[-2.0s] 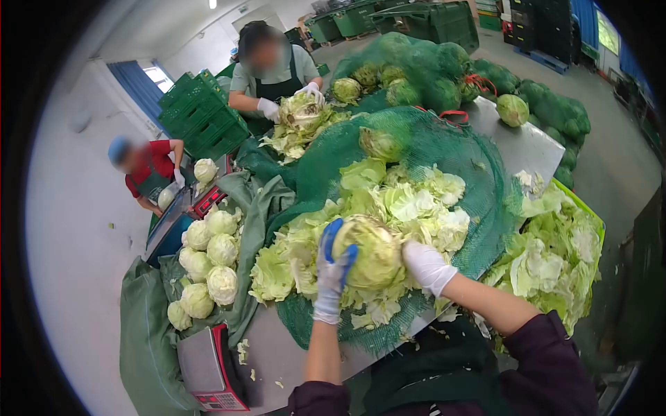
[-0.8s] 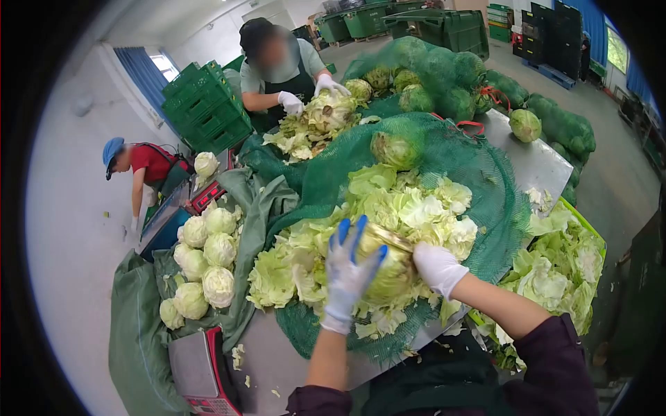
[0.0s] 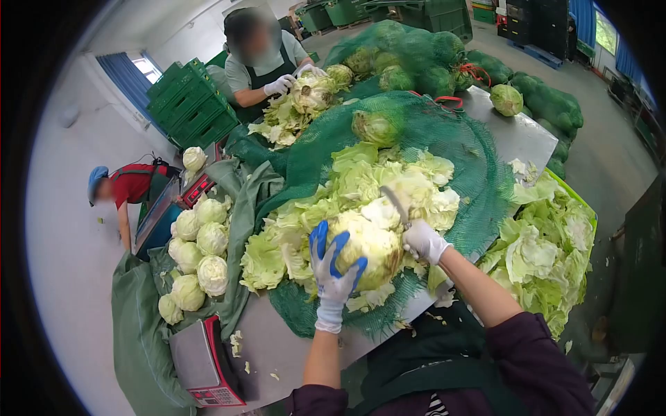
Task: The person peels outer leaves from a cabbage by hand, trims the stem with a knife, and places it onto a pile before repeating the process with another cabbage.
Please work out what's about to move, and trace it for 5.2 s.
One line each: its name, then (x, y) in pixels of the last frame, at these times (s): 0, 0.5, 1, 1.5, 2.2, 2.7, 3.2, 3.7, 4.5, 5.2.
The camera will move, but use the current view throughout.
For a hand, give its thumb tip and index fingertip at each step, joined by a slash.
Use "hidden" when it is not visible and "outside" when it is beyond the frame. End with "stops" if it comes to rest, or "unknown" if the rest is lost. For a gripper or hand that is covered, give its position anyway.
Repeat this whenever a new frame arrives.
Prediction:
cabbage with pale yellowish leaves: (363, 250) (350, 229) (374, 197) (392, 218) (370, 211) (367, 234) (375, 230) (370, 235) (405, 193) (407, 206)
curved knife: (396, 206) (394, 159) hidden hidden hidden hidden hidden (397, 184) (424, 155) (442, 164)
cabbage stem slice: hidden (384, 161) (393, 138) (393, 138) (393, 138) (393, 138) (393, 138) (393, 138) hidden hidden
left hand: (360, 259)/(347, 238) (298, 245)/(299, 214) (379, 214)/(342, 181) (402, 234)/(378, 201) (377, 216)/(351, 190) (361, 245)/(338, 224) (373, 237)/(347, 209) (379, 247)/(353, 225) (400, 210)/(386, 185) (401, 214)/(380, 194)
right hand: (401, 236)/(401, 239) (388, 192)/(388, 202) (404, 181)/(418, 160) (435, 186)/(440, 183) (392, 207)/(416, 184) (406, 179)/(416, 188) (396, 230)/(411, 214) (401, 190)/(415, 206) (420, 180)/(436, 184) (444, 173)/(450, 180)

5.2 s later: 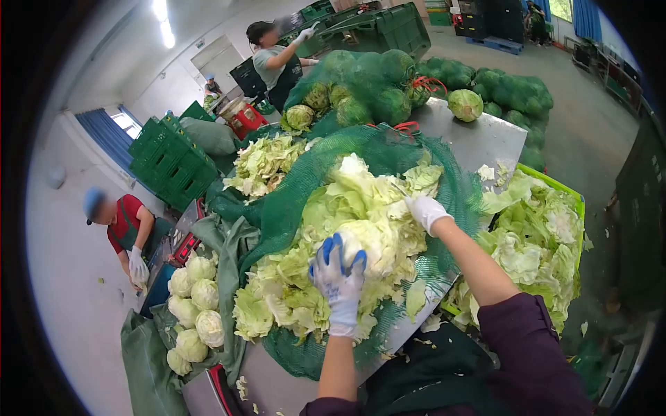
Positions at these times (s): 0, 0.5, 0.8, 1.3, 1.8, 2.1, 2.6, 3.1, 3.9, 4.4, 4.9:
cabbage with pale yellowish leaves: (364, 248) (351, 248) (366, 239) (364, 246) (344, 256) (349, 249) (358, 255) (357, 272) (330, 272) (324, 286) (301, 291)
curved knife: (403, 192) (382, 230) (384, 205) (376, 220) hidden hidden hidden hidden (359, 245) (340, 230) (320, 262)
left hand: (359, 256)/(336, 241) (315, 238)/(305, 226) (365, 266)/(353, 221) (384, 260)/(360, 223) (347, 285)/(312, 255) (351, 273)/(316, 240) (364, 277)/(329, 241) (370, 302)/(360, 268) (340, 292)/(307, 261) (341, 300)/(301, 279) (282, 305)/(267, 287)
right hand: (405, 201)/(414, 206) (367, 258)/(386, 242) (380, 231)/(394, 227) (388, 235)/(406, 232) (422, 215)/(435, 217) (400, 253)/(416, 244) (335, 205)/(360, 206) (341, 220)/(351, 209) (357, 256)/(369, 246) (346, 245)/(359, 235) (320, 279)/(323, 262)

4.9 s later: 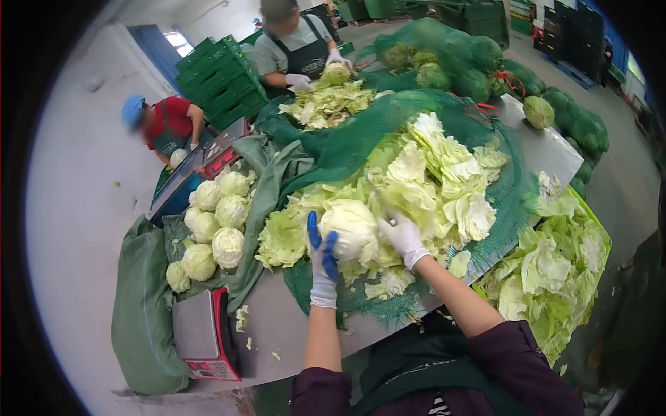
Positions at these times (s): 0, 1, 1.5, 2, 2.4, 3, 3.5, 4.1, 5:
cabbage with pale yellowish leaves: (348, 229) (202, 221) (201, 234) stops
cabbage with green, brown-spotted leaves: hidden hidden (412, 109) (412, 109) (412, 113) (393, 126) (351, 221) (345, 281) (334, 292)
curved knife: (381, 203) (380, 211) (414, 161) (437, 112) (437, 104) (427, 78) (458, 113) (389, 278) (384, 296)
left hand: (333, 234)/(318, 213) (185, 233)/(193, 219) (364, 152)/(370, 142) (384, 97)/(377, 88) (389, 94)/(402, 101) (381, 157)/(378, 146) (378, 257)/(366, 232) (332, 290)/(307, 264) (296, 271)/(311, 259)
right hand: (376, 220)/(382, 205) (381, 226)/(387, 219) (408, 190)/(410, 177) (444, 130)/(448, 131) (435, 120)/(441, 130) (432, 92)/(424, 108) (458, 147)/(460, 138) (389, 291)/(391, 276) (396, 306)/(402, 297)

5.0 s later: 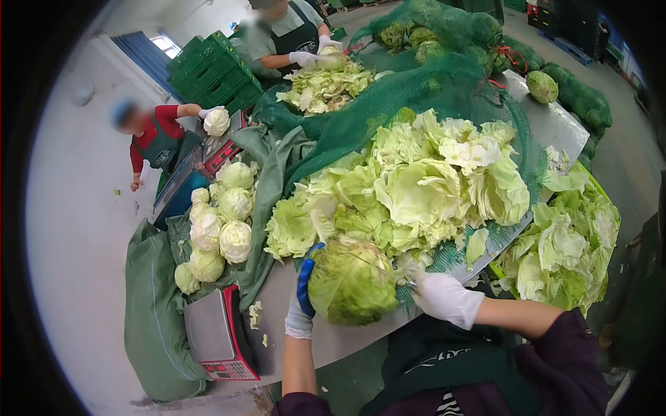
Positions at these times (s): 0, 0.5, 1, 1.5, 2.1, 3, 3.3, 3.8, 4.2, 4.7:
cabbage with green, brown-spotted leaves: (351, 281) (356, 278) (365, 282) (369, 280) (335, 273) (333, 268) (330, 269) (377, 186) (381, 199) (375, 207)
curved knife: (404, 282) (396, 273) (390, 266) hidden hidden (352, 209) (353, 221) (402, 137) (380, 167) (387, 160)
left hand: (309, 262)/(325, 248) (334, 271)/(325, 248) (363, 284)/(339, 253) (352, 266)/(337, 244) (288, 257)/(302, 244) (322, 271)/(297, 248) (302, 277)/(283, 255) (381, 192)/(351, 156) (396, 203)/(369, 169) (379, 219)/(351, 186)
right hand: (417, 291)/(422, 281) (407, 278)/(406, 271) (425, 284)/(421, 275) (417, 272)/(416, 268) (387, 259)/(388, 254) (368, 235)/(374, 241) (353, 243)/(362, 250) (401, 155)/(415, 153) (411, 177)/(411, 175) (407, 165)/(411, 163)

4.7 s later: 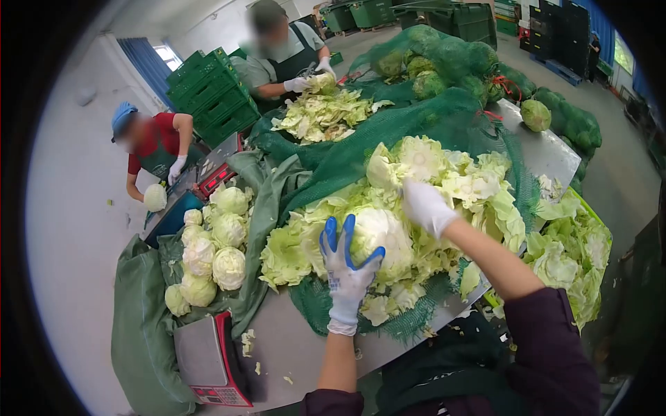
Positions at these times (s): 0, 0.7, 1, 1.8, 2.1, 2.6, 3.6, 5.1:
cabbage with green, brown-spotted leaves: (376, 243) (379, 255) (343, 262) (354, 245) (355, 258) (357, 252) (364, 248) (371, 259)
curved knife: (386, 195) (396, 186) (388, 192) (363, 213) (367, 227) (360, 213) hidden hidden
left hand: (379, 255)/(352, 222) (395, 281)/(368, 264) (327, 271)/(311, 259) (343, 244)/(328, 238) (343, 248)/(326, 240) (346, 253)/(344, 237) (364, 253)/(334, 228) (384, 273)/(352, 244)
right hand: (405, 200)/(409, 198) (416, 199)/(416, 199) (402, 225)/(404, 213) (389, 227)/(390, 229) (397, 242)/(397, 238) (390, 221)/(390, 220) (388, 214)/(401, 212) (387, 259)/(414, 230)

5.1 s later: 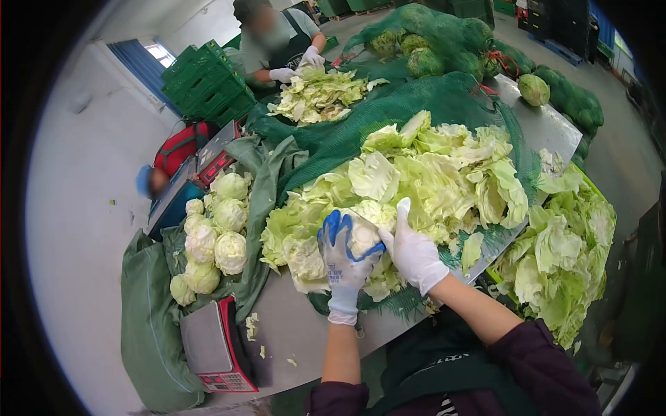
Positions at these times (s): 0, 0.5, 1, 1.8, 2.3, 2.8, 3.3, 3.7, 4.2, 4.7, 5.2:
cabbage with green, brown-spotted leaves: (366, 233) (359, 248) (351, 246) (338, 226) (355, 242) (366, 254) (370, 225) (376, 220) (371, 220) (367, 242) (369, 250)
curved knife: hidden (399, 179) (352, 214) (332, 220) (351, 162) (366, 169) (383, 177) (384, 210) (383, 208) stops
left hand: (380, 246)/(347, 218) (372, 261)/(335, 239) (358, 269)/(322, 254) (350, 227)/(304, 221) (344, 228)/(336, 214) (373, 280)/(357, 248) (366, 235)/(336, 191) (372, 225)/(346, 172) (367, 224)/(345, 179) (359, 262)/(342, 220) (369, 238)/(361, 221)
right hand: (383, 232)/(410, 202) (405, 194)/(421, 192) (355, 234)/(363, 212) (349, 218)/(359, 196) (357, 192)/(369, 182) (362, 210)/(365, 195) (401, 200)/(403, 186) (416, 214)/(419, 209) (385, 195)/(388, 191) (403, 179)/(408, 167) (389, 235)/(404, 223)

